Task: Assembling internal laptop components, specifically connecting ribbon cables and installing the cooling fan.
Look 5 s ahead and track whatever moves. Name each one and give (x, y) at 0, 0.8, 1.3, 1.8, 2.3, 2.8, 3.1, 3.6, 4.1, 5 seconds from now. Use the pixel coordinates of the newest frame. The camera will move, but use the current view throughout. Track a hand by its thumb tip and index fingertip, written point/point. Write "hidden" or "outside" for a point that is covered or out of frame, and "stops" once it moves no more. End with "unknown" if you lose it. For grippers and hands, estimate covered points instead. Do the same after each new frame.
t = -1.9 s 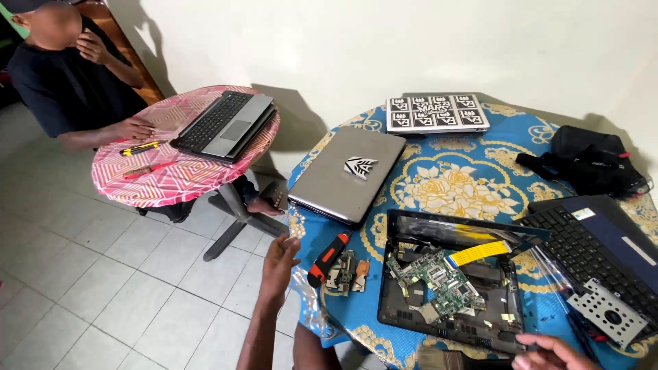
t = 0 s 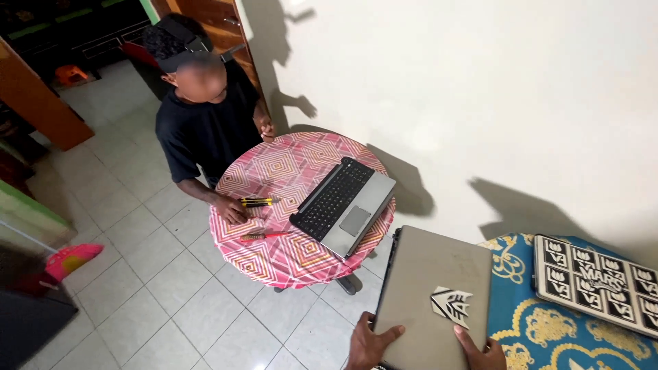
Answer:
grey laptop with emblem sticker: (436, 300) (303, 250) (318, 227) (285, 156) stops
left hand: (403, 327)/(377, 321) (274, 281)/(268, 283) unknown
right hand: (458, 324)/(475, 350) (326, 254)/(340, 252) (355, 246)/(357, 247) outside outside outside outside outside outside outside

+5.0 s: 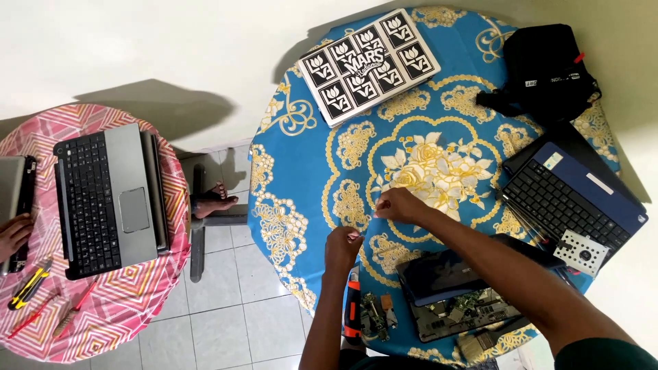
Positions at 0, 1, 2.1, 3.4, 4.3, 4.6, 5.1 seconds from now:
left hand: (363, 238)/(360, 234) (378, 272)/(378, 269) (292, 297)/(305, 296) outside/(15, 324) outside (174, 330)/(169, 327) (290, 351)/(292, 343)
right hand: (374, 216)/(376, 211) (394, 239)/(385, 244) (301, 304)/(292, 299) outside outside/(122, 365) outside outside

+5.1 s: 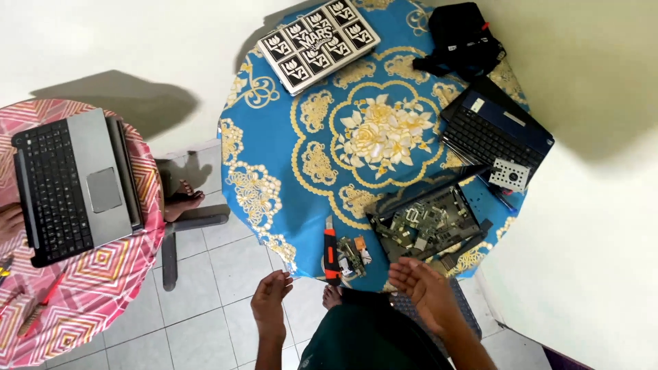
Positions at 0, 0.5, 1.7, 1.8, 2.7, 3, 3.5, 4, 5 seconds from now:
left hand: (280, 274)/(281, 270) (302, 286)/(303, 279) (324, 235)/(328, 224) (332, 237)/(331, 226) (428, 259)/(417, 229) (399, 239)/(396, 225) (394, 244)/(389, 228) (399, 264)/(387, 252) (407, 266)/(390, 253)
right hand: (412, 261)/(397, 259) (487, 250)/(473, 246) (436, 221)/(433, 199) (440, 220)/(435, 199) (450, 218)/(439, 207) (446, 211)/(437, 206) (452, 226)/(443, 222) (440, 245)/(434, 234) (434, 237)/(425, 217)

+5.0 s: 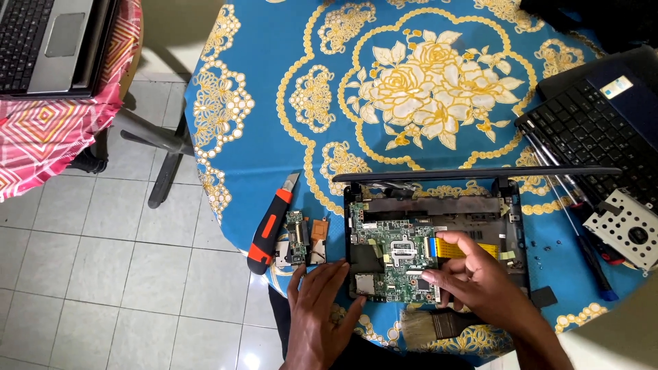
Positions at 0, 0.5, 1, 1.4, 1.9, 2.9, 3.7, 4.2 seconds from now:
green motherboard with yellow ribbon cable: (399, 259) (395, 253) (395, 251) (395, 252) (392, 253) stops
left hand: (363, 299)/(347, 265) (362, 299)/(346, 265) (359, 298)/(345, 263) (358, 299)/(344, 263) (359, 298)/(347, 264) (358, 291)/(351, 267) (333, 214)/(330, 204) (341, 195)/(342, 201)
right hand: (428, 274)/(432, 238) (422, 269)/(427, 228) (419, 264)/(426, 221) (424, 267)/(430, 220) (424, 262)/(428, 225) (416, 242)/(425, 224) (417, 243)/(424, 224) (417, 236)/(424, 222)

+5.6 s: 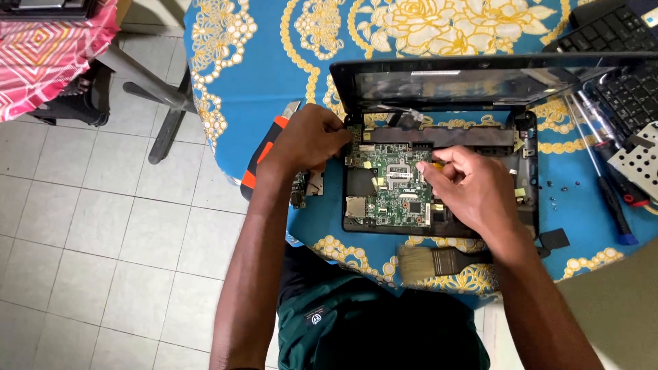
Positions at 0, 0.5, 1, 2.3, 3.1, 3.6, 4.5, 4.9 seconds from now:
left hand: (347, 141)/(345, 135) (345, 141)/(350, 141) (350, 139)/(349, 139) (347, 133)/(336, 143) (373, 196)/(379, 184) (373, 194)/(377, 186) (369, 218)/(344, 188) (366, 212)/(340, 182)
right hand: (425, 167)/(433, 157) (423, 170)/(436, 158) (423, 173)/(435, 157) (415, 186)/(447, 177) (425, 188)/(447, 174) (427, 191)/(443, 172) (428, 188)/(441, 168) (428, 187)/(439, 158)

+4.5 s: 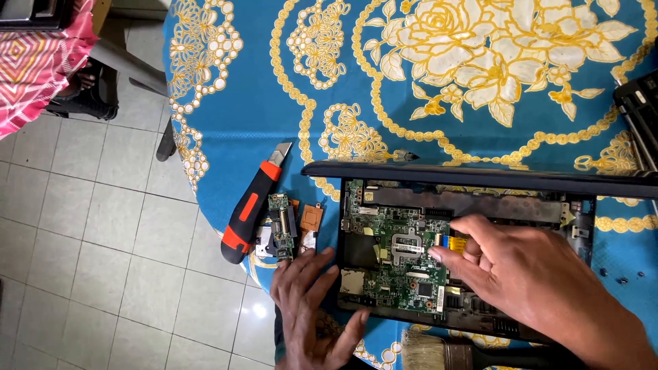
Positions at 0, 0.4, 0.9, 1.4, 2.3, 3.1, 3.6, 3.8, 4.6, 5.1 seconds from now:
left hand: (364, 313)/(336, 273) (361, 304)/(331, 266) (359, 298)/(331, 260) (358, 297)/(325, 261) (343, 305)/(334, 269) (349, 302)/(337, 265) (382, 317)/(359, 265) (389, 322)/(363, 266) (386, 314)/(373, 272) (386, 315)/(374, 271)
right hand: (442, 266)/(461, 237) (443, 264)/(459, 224) (448, 249)/(467, 227) (446, 239)/(466, 235) (454, 241)/(461, 235) (444, 246)/(461, 231) (437, 248)/(463, 229) (437, 246)/(463, 229) (435, 233)/(461, 244) (433, 233)/(463, 241)

